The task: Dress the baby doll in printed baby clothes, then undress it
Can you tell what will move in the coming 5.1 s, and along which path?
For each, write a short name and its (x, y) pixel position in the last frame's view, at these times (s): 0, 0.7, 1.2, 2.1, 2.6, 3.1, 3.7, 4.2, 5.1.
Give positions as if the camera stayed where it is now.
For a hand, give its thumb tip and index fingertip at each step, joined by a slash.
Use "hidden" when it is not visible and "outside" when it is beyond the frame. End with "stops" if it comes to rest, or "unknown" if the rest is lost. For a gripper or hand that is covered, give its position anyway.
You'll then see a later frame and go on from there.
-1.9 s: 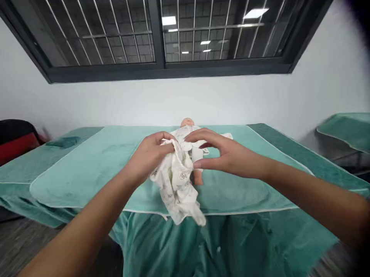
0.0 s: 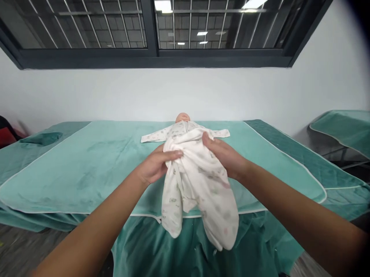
white printed baby pants: (198, 181) (195, 214) (190, 201) (189, 199) (191, 187) (188, 176) (193, 168) (196, 164) (193, 152)
left hand: (184, 153)/(190, 144) (195, 229)/(199, 219) (189, 188)/(191, 173) (196, 174)/(191, 178) (199, 160)/(203, 164) (192, 146)/(189, 149) (187, 144)/(188, 142) (190, 156)/(194, 142) (190, 128)/(189, 129)
right hand: (201, 136)/(186, 148) (199, 191)/(193, 200) (206, 180)/(196, 178) (203, 176)/(200, 176) (204, 162)/(201, 160) (202, 147)/(201, 150) (201, 140)/(199, 141) (205, 138)/(205, 138) (186, 136)/(184, 133)

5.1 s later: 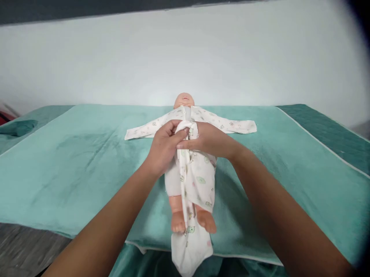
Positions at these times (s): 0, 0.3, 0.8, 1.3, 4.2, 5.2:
white printed baby pants: (193, 178) (191, 171) (187, 172) (186, 176) (183, 225) (175, 188)
left hand: (190, 129)/(190, 129) (197, 136)/(192, 135) (182, 131)/(180, 140) (187, 138)/(186, 144) unknown
right hand: (182, 146)/(180, 137) (193, 136)/(194, 135) (185, 156)/(184, 156) (188, 149)/(191, 151) (187, 191)/(184, 192) (178, 171)/(182, 171)

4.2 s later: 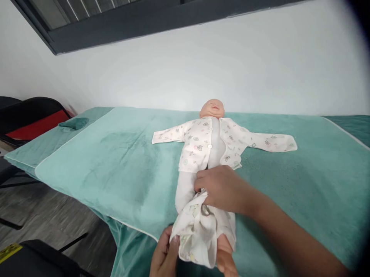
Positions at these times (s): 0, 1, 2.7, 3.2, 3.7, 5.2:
white printed baby pants: (201, 229) (195, 190) (198, 185) stops
white printed baby jacket: (212, 142) (212, 142) (212, 142) (212, 142) (212, 142) (232, 147)
right hand: (208, 195)/(204, 196) (200, 174)/(204, 175) (243, 192)/(241, 190) (243, 193)/(240, 191) (238, 186)/(241, 181) (297, 171)/(298, 176)

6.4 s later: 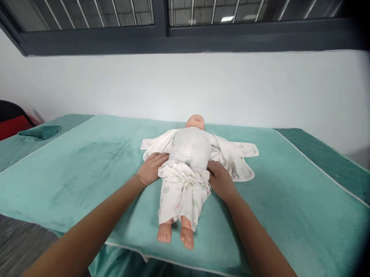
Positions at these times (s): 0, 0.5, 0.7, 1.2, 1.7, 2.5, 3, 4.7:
white printed baby pants: (183, 191) (182, 191) (181, 192) (182, 191) (191, 191) (192, 193) (189, 195) (190, 171)
left hand: (166, 164)/(172, 162) (163, 172)/(170, 174) (163, 173)/(169, 170) (165, 172)/(168, 173) (182, 171)/(180, 172) (190, 169)/(193, 166) (194, 164)/(185, 169) (175, 151)/(175, 152)
right hand: (207, 170)/(204, 175) (208, 176)/(202, 178) (211, 179)/(207, 177) (209, 173)/(206, 173) (209, 163)/(209, 167) (204, 169)/(206, 169) (200, 166)/(214, 166) (212, 152)/(210, 152)

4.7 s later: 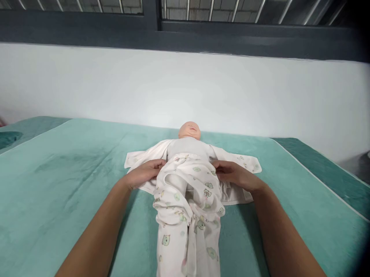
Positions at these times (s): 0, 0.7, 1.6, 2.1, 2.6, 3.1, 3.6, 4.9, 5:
white printed baby pants: (188, 208) (190, 206) (188, 205) (189, 207) (197, 207) (190, 201) (197, 202) (195, 206) (195, 207)
left hand: (167, 172)/(168, 172) (171, 179)/(178, 167) unknown
right hand: (215, 176)/(212, 174) (215, 187)/(208, 183) (205, 180)/(195, 171) (206, 204)/(195, 183) (210, 186)/(205, 173) (210, 178)/(204, 172) unknown

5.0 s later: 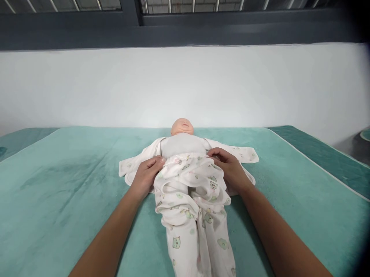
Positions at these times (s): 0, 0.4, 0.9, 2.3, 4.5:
white printed baby pants: (194, 208) (194, 209) (192, 201) (189, 187) (188, 192)
left hand: (165, 159)/(162, 171) (170, 167)/(165, 168) (164, 148)/(161, 151) (166, 136)/(164, 140) unknown
right hand: (209, 158)/(209, 158) (207, 158)/(210, 161) (204, 146)/(207, 149) (196, 134)/(198, 137) (204, 154)/(195, 157)

